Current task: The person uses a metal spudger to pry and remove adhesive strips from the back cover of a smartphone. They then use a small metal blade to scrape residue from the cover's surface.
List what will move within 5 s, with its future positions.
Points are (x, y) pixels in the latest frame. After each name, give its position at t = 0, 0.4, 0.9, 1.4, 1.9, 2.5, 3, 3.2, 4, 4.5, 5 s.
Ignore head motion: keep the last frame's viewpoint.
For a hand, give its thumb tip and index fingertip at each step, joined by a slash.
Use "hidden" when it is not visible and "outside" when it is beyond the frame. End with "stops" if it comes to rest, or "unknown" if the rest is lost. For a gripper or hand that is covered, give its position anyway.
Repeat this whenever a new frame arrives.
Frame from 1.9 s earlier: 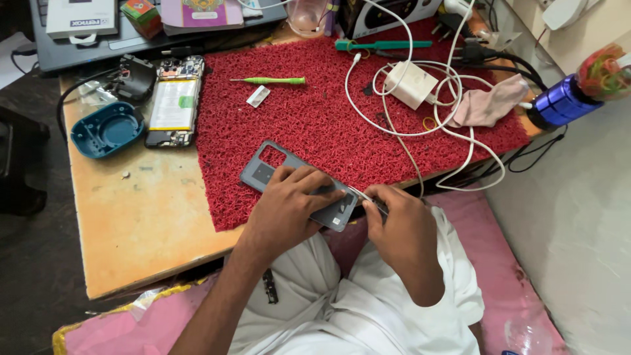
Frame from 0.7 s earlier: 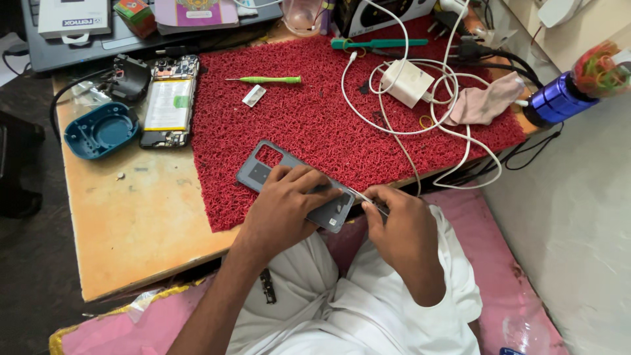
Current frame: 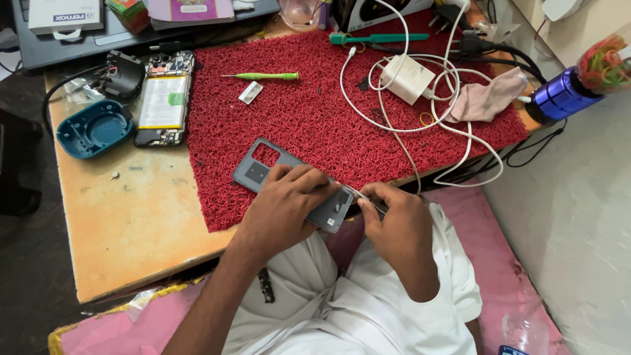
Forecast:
thin metal spudger tool: (364, 198) (365, 198) (366, 198) (367, 195) (371, 197) (369, 200) (368, 198) (367, 198) (359, 197) (356, 195) (350, 188)
left hand: (316, 219)/(337, 184) (316, 220)/(336, 186) (319, 217)/(336, 187) (319, 217)/(335, 189) (317, 218)/(332, 190) (316, 215)/(328, 194) (318, 215)/(328, 194) (318, 216)/(328, 194) (308, 221)/(324, 195) (307, 221)/(322, 197) (307, 216)/(319, 193)
right hand: (360, 200)/(362, 194) (360, 199)/(362, 194) (359, 197)/(361, 192) (357, 194)/(361, 188) (366, 199)/(369, 191) (367, 202)/(364, 190) (368, 201)/(366, 188) (369, 202)/(365, 190) (363, 203)/(357, 190) (361, 203)/(354, 191) (352, 195)/(346, 183)

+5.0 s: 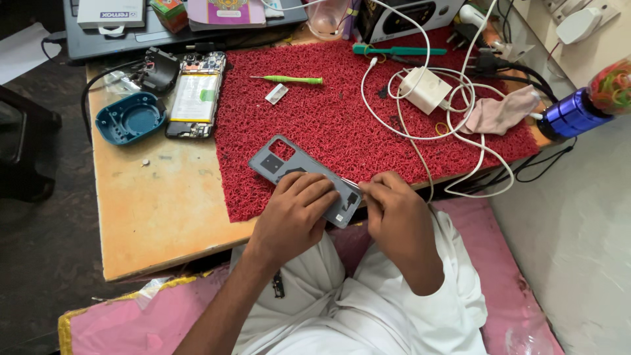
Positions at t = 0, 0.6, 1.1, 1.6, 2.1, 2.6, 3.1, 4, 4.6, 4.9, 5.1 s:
thin metal spudger tool: (365, 190) (356, 181) (352, 185) (352, 183) (344, 178) (351, 184) (351, 182) (342, 177) (338, 175) (335, 174) (329, 170)
right hand: (367, 197)/(361, 185) (356, 185)/(352, 179) (352, 189)/(348, 172) (352, 187)/(350, 178) (341, 180)/(341, 179) (353, 190)/(349, 182) (351, 188)/(348, 181) (348, 186)/(343, 180) (342, 186)/(337, 179) (337, 182)/(335, 178) (333, 176)/(330, 178)

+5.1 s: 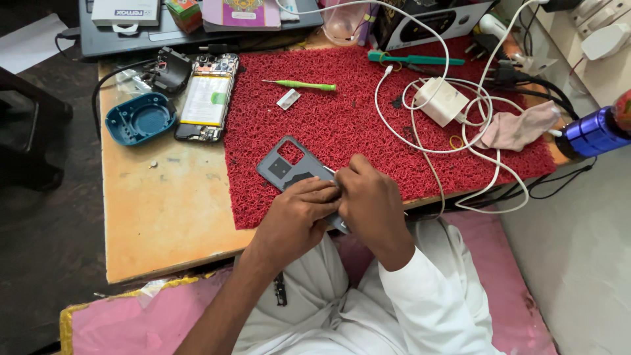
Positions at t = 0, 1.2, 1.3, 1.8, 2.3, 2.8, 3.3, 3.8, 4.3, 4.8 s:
grey phone back cover: (311, 184) (309, 183) (310, 184) (312, 184) (314, 184) (320, 190) (330, 197) stops
thin metal spudger tool: (341, 177) (347, 179) (347, 180) (349, 179) (352, 175) (361, 182) (356, 178) (360, 177) (344, 156) (341, 150)
left hand: (327, 219)/(339, 205) (326, 218)/(339, 202) (324, 220)/(339, 203) (324, 218)/(341, 202) (326, 219)/(341, 202) (326, 224)/(345, 209) (324, 233)/(351, 220) (324, 237)/(350, 220) (318, 242)/(349, 230) (321, 190)/(310, 164)
right hand: (345, 184)/(341, 185) (349, 186)/(345, 180) (349, 186)/(345, 180) (350, 181)/(346, 177) (348, 177)/(346, 170) (355, 187)/(355, 173) (350, 185)/(355, 181) (349, 183)/(362, 185) (341, 161)/(341, 153) (335, 151)/(336, 143)

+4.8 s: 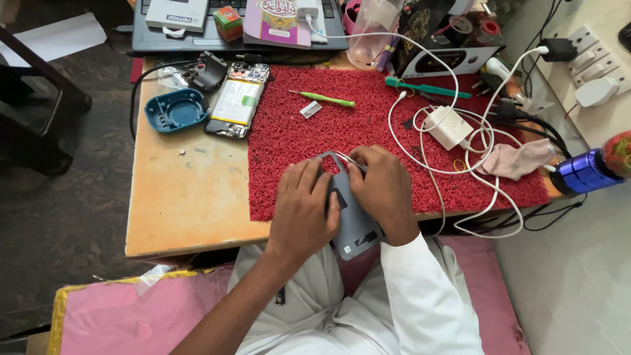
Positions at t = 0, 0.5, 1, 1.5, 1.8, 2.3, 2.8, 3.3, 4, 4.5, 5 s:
thin metal spudger tool: (356, 164) (353, 162) (352, 158) (350, 152) (348, 152) (346, 152) (346, 153) (346, 153) (345, 147) (348, 153) (341, 167)
left hand: (335, 197)/(327, 172) (334, 198)/(325, 171) (334, 197)/(325, 173) (333, 198)/(325, 173) (334, 198)/(326, 172) (333, 196)/(321, 161) (333, 196)/(309, 144) (333, 196)/(308, 145) (325, 181)/(303, 142) (323, 179)/(302, 143) (315, 178)/(307, 146)
right hand: (350, 164)/(352, 157) (348, 163)/(348, 154) (346, 161)/(344, 153) (347, 160)/(344, 152) (346, 161)/(342, 153) (347, 162)/(342, 155) (345, 164)/(342, 157) (343, 164)/(339, 156) (345, 153)/(342, 144) (349, 155)/(344, 146) (342, 169)/(336, 159)

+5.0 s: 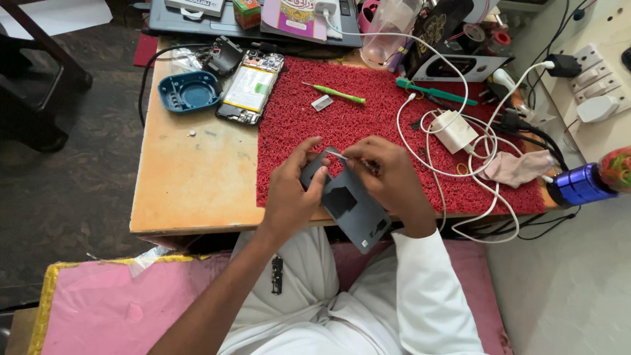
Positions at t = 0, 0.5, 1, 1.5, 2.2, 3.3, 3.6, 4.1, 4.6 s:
grey phone back cover: (345, 199) (341, 195) (340, 197) (340, 195) (339, 195) (340, 198) (338, 199) (336, 201) (345, 164)
thin metal spudger tool: (350, 161) (349, 163) (349, 168) (348, 170) (346, 171) (346, 171) (345, 173) (340, 175) (386, 186)
left hand: (324, 169)/(318, 137) (322, 169)/(318, 137) (321, 170)/(322, 143) (321, 169)/(329, 151) (321, 168)/(330, 155) (323, 169)/(331, 155) (323, 170)/(331, 156) (324, 173)/(335, 163) (312, 159)/(303, 132)
right hand: (351, 163)/(346, 153) (350, 167)/(349, 156) (346, 172)/(345, 161) (344, 172)/(344, 161) (341, 169)/(340, 159) (341, 170)/(344, 164) (342, 174)/(345, 167) (333, 174)/(336, 165) (368, 169)/(369, 164)

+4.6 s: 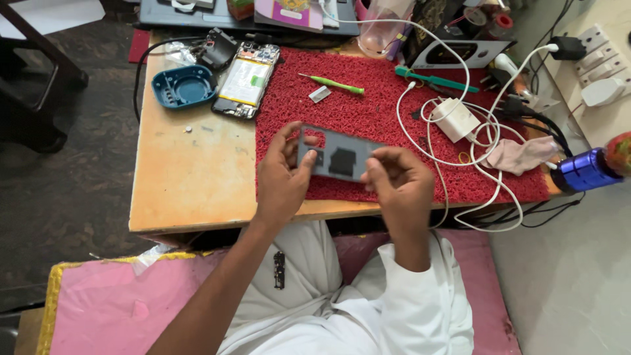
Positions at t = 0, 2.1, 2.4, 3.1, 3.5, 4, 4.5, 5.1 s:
grey phone back cover: (345, 157) (359, 179) stops
thin metal spudger tool: (386, 177) (403, 191) (388, 195) (389, 182) (395, 183) (349, 189) (344, 204) (326, 109)
right hand: (368, 161)/(369, 156) (406, 149)/(396, 142) (412, 152)/(399, 148) (410, 141)/(395, 136) (414, 148)/(397, 139) (367, 148)/(351, 137) (363, 168)/(355, 152) (366, 112)/(366, 95)

